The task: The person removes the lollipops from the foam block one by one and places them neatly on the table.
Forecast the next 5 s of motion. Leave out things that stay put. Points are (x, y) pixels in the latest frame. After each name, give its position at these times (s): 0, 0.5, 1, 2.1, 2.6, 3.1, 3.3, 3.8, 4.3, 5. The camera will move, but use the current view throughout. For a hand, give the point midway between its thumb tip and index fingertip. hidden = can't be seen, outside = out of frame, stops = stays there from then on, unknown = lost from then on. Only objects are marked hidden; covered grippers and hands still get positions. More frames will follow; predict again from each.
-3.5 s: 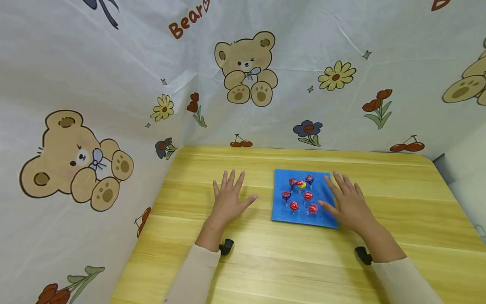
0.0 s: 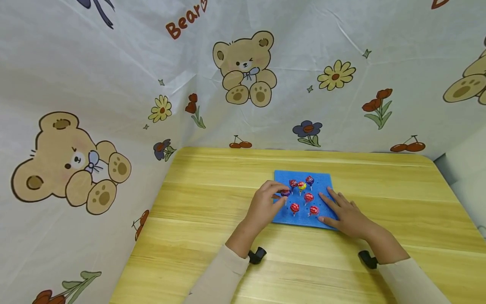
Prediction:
purple lollipop: (285, 194) (274, 192) (268, 196) (270, 202) stops
left hand: (292, 194) (281, 191) (275, 194) (274, 202) (272, 198) (271, 193) (273, 193) (284, 200) (296, 208) (302, 210)

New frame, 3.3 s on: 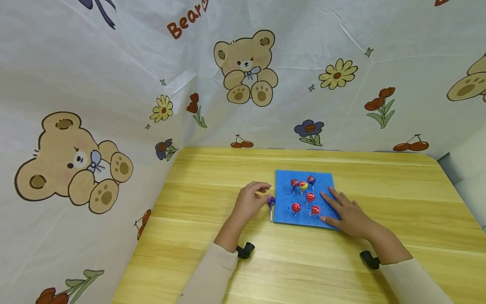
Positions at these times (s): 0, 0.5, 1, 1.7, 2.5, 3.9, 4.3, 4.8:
red lollipop: (296, 207) (296, 207) (296, 207) (297, 208) (296, 204) (269, 195) (264, 196) (262, 199)
left hand: (275, 192) (285, 199) (298, 208) (303, 210) (302, 206) (275, 194) (270, 195) (268, 198)

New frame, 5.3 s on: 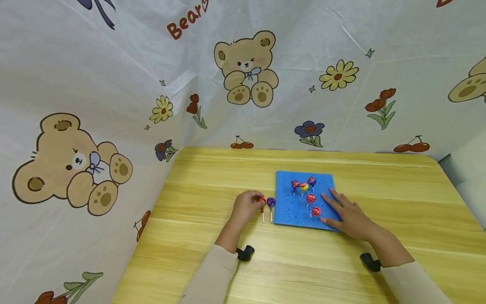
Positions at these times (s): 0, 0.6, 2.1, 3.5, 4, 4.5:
left hand: (268, 201) (267, 199) (288, 202) (320, 212) stops

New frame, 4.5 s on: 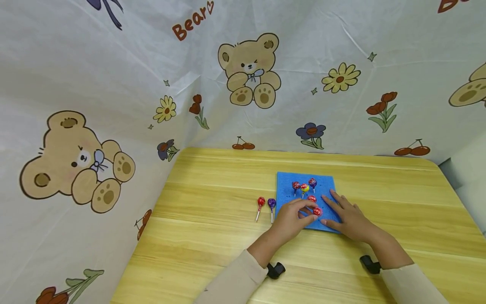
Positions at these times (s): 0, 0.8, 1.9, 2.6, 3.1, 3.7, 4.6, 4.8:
pink lollipop: (317, 212) (307, 209) (275, 197) (255, 196) (253, 200) stops
left hand: (322, 212) (312, 211) (282, 196) (261, 195) (258, 199) (258, 200) (263, 186) (267, 187)

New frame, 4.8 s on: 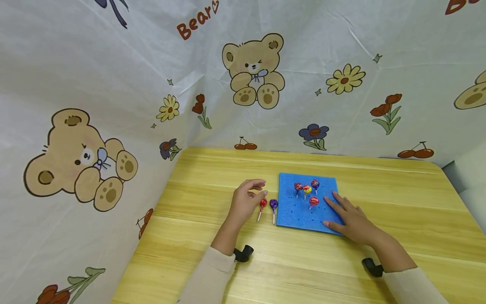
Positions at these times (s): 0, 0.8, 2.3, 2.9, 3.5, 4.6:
pink lollipop: (314, 202) (314, 202) (314, 202) (315, 203) (316, 202) (299, 195)
left hand: (270, 187) (293, 197) (319, 203) (320, 204) (321, 202) (305, 195)

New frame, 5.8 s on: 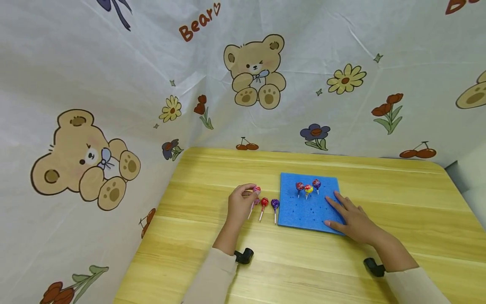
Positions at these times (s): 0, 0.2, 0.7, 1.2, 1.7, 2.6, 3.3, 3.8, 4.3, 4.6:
pink lollipop: (257, 191) (250, 192) (246, 197) stops
left hand: (262, 189) (256, 191) (252, 196) (251, 197) (249, 191) (264, 187) (287, 188) (300, 187) (308, 186) (307, 186)

